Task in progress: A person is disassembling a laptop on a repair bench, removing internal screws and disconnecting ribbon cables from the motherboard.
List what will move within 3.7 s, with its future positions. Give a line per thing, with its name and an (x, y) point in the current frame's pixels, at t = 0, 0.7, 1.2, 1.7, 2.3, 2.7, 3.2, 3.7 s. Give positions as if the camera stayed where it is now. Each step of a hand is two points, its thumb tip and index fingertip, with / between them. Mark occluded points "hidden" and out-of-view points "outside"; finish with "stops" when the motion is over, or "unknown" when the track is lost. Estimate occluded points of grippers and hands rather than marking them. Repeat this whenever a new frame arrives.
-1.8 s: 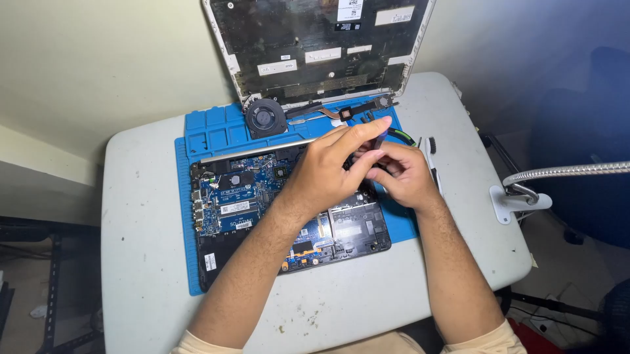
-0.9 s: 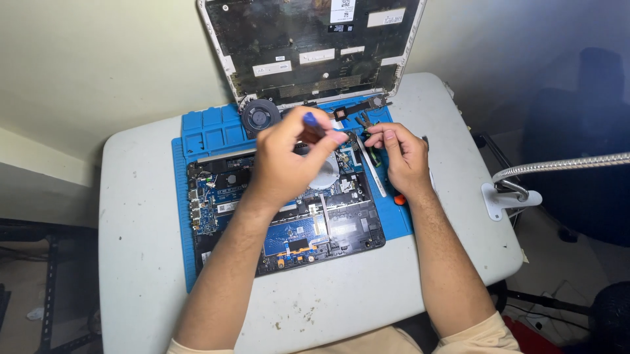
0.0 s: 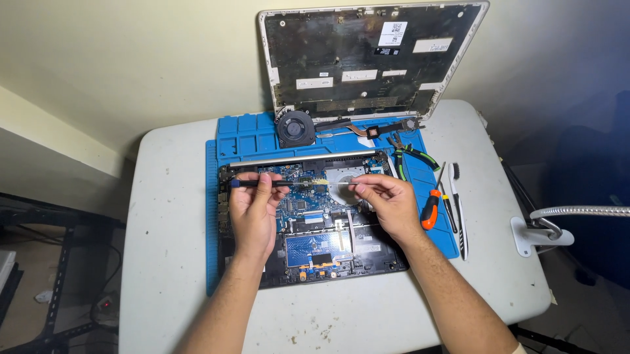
blue-capped precision screwdriver: (276, 184) (291, 191) (303, 200) (305, 204) stops
left hand: (262, 175)/(261, 177) (289, 187)/(282, 189) (307, 198)/(300, 200) (313, 203)/(308, 207) (316, 204)/(311, 208) (311, 203)/(306, 206) (310, 204)/(303, 204) (315, 207)/(308, 208)
right hand: (355, 185)/(353, 176) (352, 188)/(352, 188) (353, 189)/(352, 187) (352, 190)/(350, 189) (350, 192)/(348, 192) (351, 193)/(348, 190) (352, 197)/(348, 198) (354, 200)/(352, 201)

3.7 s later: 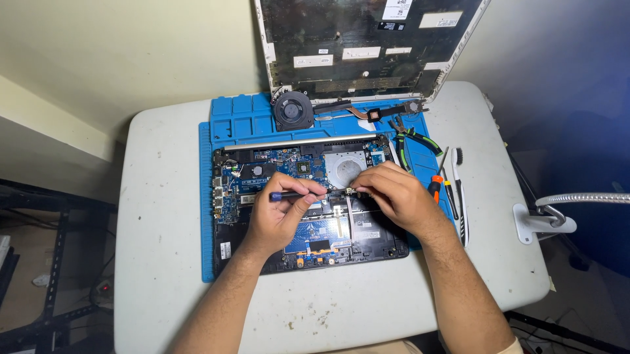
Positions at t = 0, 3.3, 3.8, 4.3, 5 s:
blue-capped precision screwdriver: (303, 194) hidden hidden hidden (178, 139)

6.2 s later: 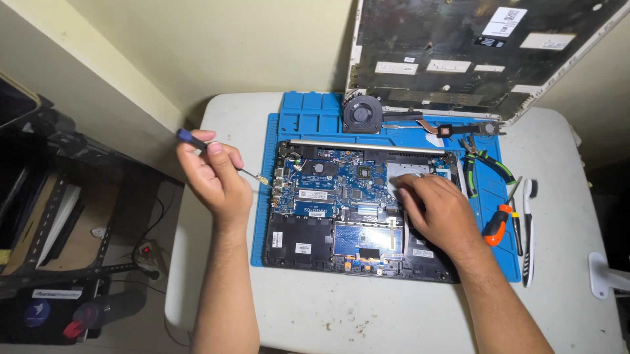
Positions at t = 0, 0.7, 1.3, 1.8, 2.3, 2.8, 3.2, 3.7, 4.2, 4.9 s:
blue-capped precision screwdriver: (219, 154) (219, 154) (244, 176) (250, 176) (255, 178) (256, 178) (248, 174) (265, 178) (278, 173) (268, 172)
left hand: (212, 144)/(214, 136) (228, 141)/(229, 148) (278, 182)/(267, 179) (275, 179)/(280, 173) (275, 181)/(284, 176) (277, 180)/(282, 178) (275, 174)/(278, 167) (288, 179)/(291, 170) (298, 161)/(301, 157) (290, 172)/(295, 163)
right hand: (401, 194)/(400, 185) (357, 211)/(355, 201) (308, 184)/(305, 179) (301, 180)/(299, 177) (304, 179)/(298, 177) (304, 180)/(299, 178) (309, 169)/(302, 165) (333, 187)/(332, 180) (341, 192)/(337, 179) (403, 163)/(407, 156)

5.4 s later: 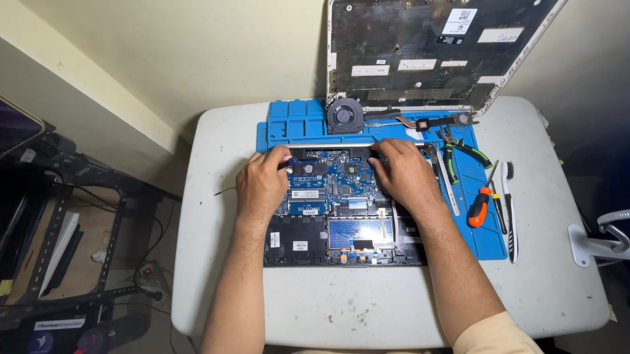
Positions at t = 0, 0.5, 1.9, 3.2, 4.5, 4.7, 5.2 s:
blue-capped precision screwdriver: (268, 172) (267, 174) (275, 174) (277, 178) (252, 131) (251, 133) (245, 128)
small black plastic antenna piece: (299, 154) (299, 154) (299, 153) (297, 151) (278, 119) (278, 120) (273, 122)
small black plastic antenna piece: (359, 152) hidden hidden (361, 148) (314, 117) (315, 120) (314, 124)
left hand: (280, 163)/(287, 157) (279, 170)/(288, 165) (299, 163)/(303, 153) (307, 159)/(302, 151) (270, 121)/(267, 122) (269, 122)/(266, 122) (250, 114)/(258, 116)
right hand: (374, 161)/(373, 150) (341, 163)/(338, 156) (323, 150)/(321, 144) (370, 155)/(364, 145) (318, 126)/(320, 117) (319, 125)/(320, 120) (351, 147)/(356, 156)

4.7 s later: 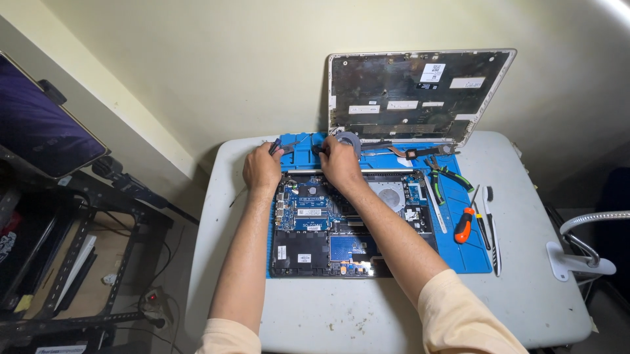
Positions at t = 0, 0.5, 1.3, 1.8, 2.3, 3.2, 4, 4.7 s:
blue-capped precision screwdriver: (264, 159) (261, 153) (216, 177) (261, 181) (260, 183) (269, 177) (270, 179) (259, 177)
left hand: (280, 150)/(277, 151) (267, 141)/(272, 143) (211, 169)/(220, 171) (269, 178)/(279, 172) (277, 182)/(278, 178) (285, 184)/(286, 181) (289, 185)/(288, 183) (282, 173)/(279, 169)
right hand: (323, 153)/(323, 149) (349, 170)/(353, 178) (395, 201)/(398, 200) (312, 194)/(317, 184) (293, 186)/(299, 167) (300, 187)/(302, 169) (301, 192)/(301, 172) (298, 189)/(302, 179)

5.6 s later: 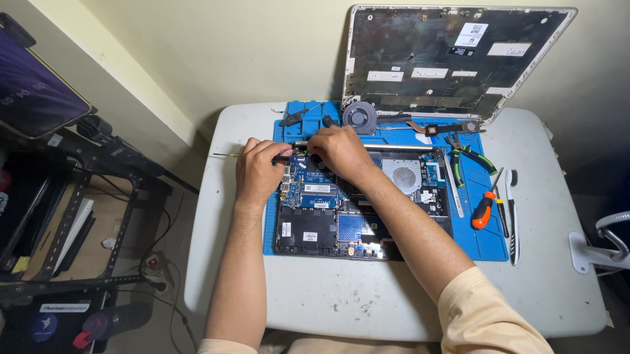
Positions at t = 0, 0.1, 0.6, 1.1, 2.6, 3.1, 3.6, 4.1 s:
blue-capped precision screwdriver: (266, 157) (266, 158) (258, 167) (256, 164) (270, 165) stops
left hand: (289, 153)/(288, 151) (290, 153)/(290, 151) (258, 159)/(278, 142) (257, 155)/(274, 151) (275, 149)/(290, 155) (282, 142)/(286, 149) stops
right hand: (314, 151)/(312, 153) (314, 152)/(311, 152) (313, 160)/(311, 153) (303, 161)/(304, 157) (304, 161)/(305, 159) (309, 157)/(310, 152) (304, 154)/(306, 151) (301, 147)/(305, 145)

